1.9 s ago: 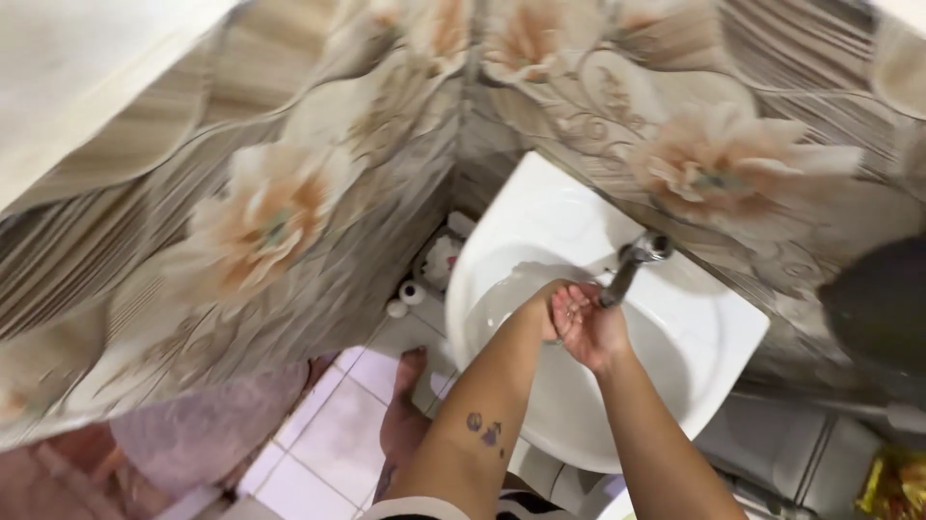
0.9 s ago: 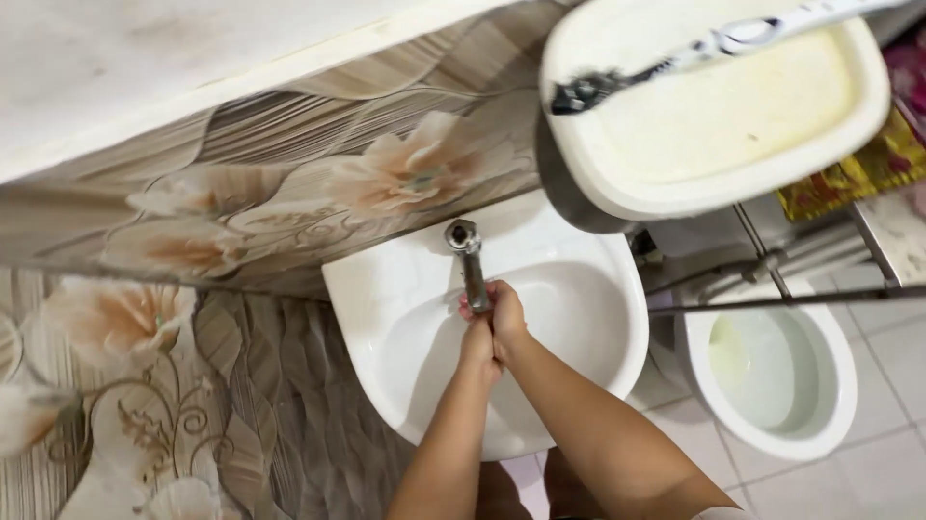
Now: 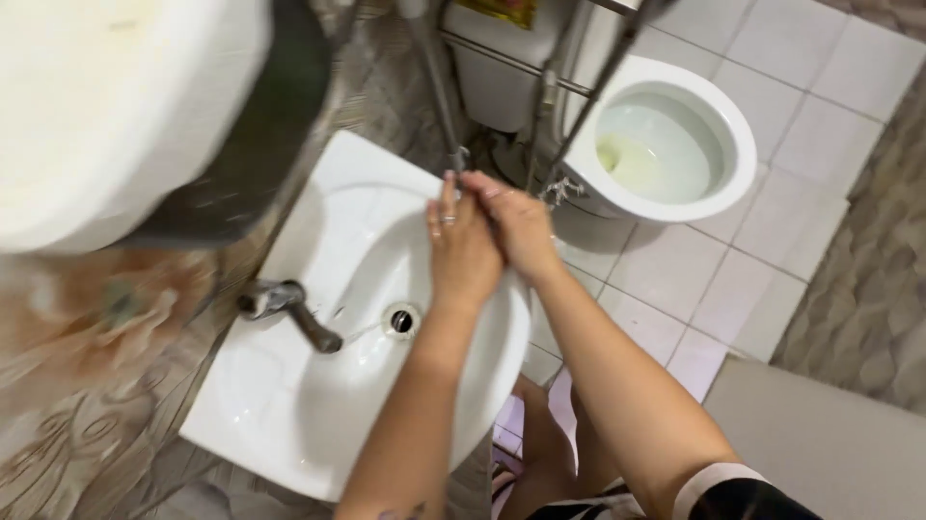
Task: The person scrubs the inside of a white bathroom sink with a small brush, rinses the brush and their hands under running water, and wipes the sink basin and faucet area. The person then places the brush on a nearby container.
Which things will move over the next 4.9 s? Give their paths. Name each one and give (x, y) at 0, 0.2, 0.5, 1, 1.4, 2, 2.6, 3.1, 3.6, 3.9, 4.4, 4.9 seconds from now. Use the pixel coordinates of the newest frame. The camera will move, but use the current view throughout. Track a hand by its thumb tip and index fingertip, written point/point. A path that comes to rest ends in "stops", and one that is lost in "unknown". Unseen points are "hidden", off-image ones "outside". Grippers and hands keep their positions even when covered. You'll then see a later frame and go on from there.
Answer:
left hand: (491, 217)/(479, 180) (513, 255)/(507, 219) (448, 352)/(430, 326) (321, 334)/(327, 324) (340, 332)/(344, 320) (346, 339)/(355, 324) (490, 428)/(492, 393) (436, 401)/(434, 383) (339, 324)/(348, 321) (336, 288)/(331, 275) (425, 161)/(391, 134) (419, 342)/(421, 324)
right hand: (490, 185)/(468, 178) (517, 237)/(503, 211) (482, 271)/(488, 232) (503, 359)/(497, 333) (354, 296)/(338, 311) (355, 312)/(343, 329) (526, 372)/(520, 343) (430, 180)/(423, 156) (362, 302)/(352, 318) (339, 274)/(332, 290) (430, 163)/(417, 154) (487, 278)/(477, 288)

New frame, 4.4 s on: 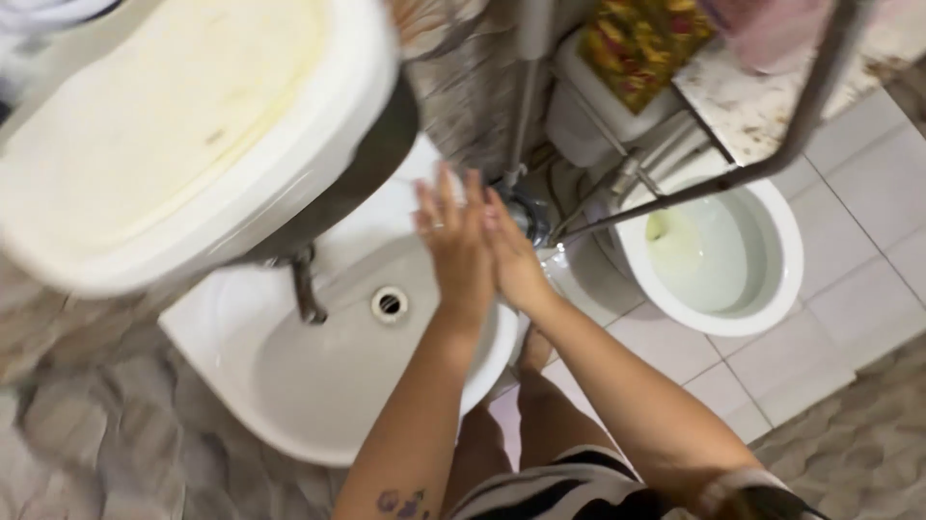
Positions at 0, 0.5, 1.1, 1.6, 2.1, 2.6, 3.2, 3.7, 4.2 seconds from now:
left hand: (482, 217)/(465, 178) (396, 354)/(406, 338) (389, 282)/(403, 280) (371, 354)/(379, 330) (295, 448)/(281, 434) (518, 389)/(532, 378) (455, 262)/(465, 261) (423, 333)/(384, 310) (422, 313)/(415, 301)
right hand: (486, 220)/(479, 198) (480, 341)/(468, 342) (397, 304)/(401, 311) (376, 268)/(364, 277) (305, 438)/(316, 417) (453, 358)/(448, 346) (493, 303)/(481, 292) (477, 331)/(465, 322) (470, 339)/(457, 341)

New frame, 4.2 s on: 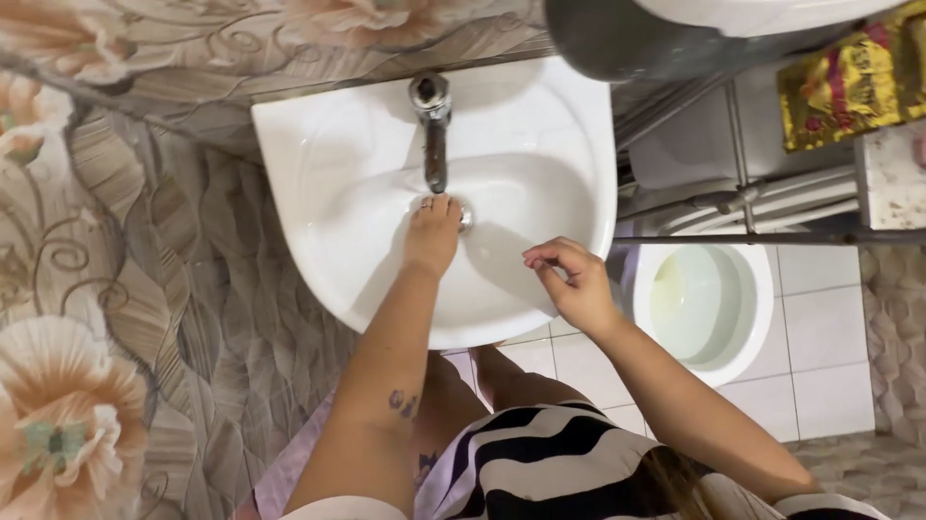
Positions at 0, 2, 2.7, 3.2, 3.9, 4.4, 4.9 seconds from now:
black and white toothbrush: hidden outside (586, 201) (573, 184) (575, 227) (594, 227) (604, 209)
left hand: (456, 227)/(454, 213) (492, 260)/(498, 209) (604, 221)/(609, 196) (515, 254)/(525, 258) (480, 248)/(479, 245) (472, 243)/(475, 236) (477, 241)/(476, 235)
right hand: (539, 263)/(528, 259) outside (576, 221)/(580, 205) (566, 199)/(573, 182) (576, 242)/(589, 236) (590, 247)/(604, 237) (601, 231)/(615, 224)

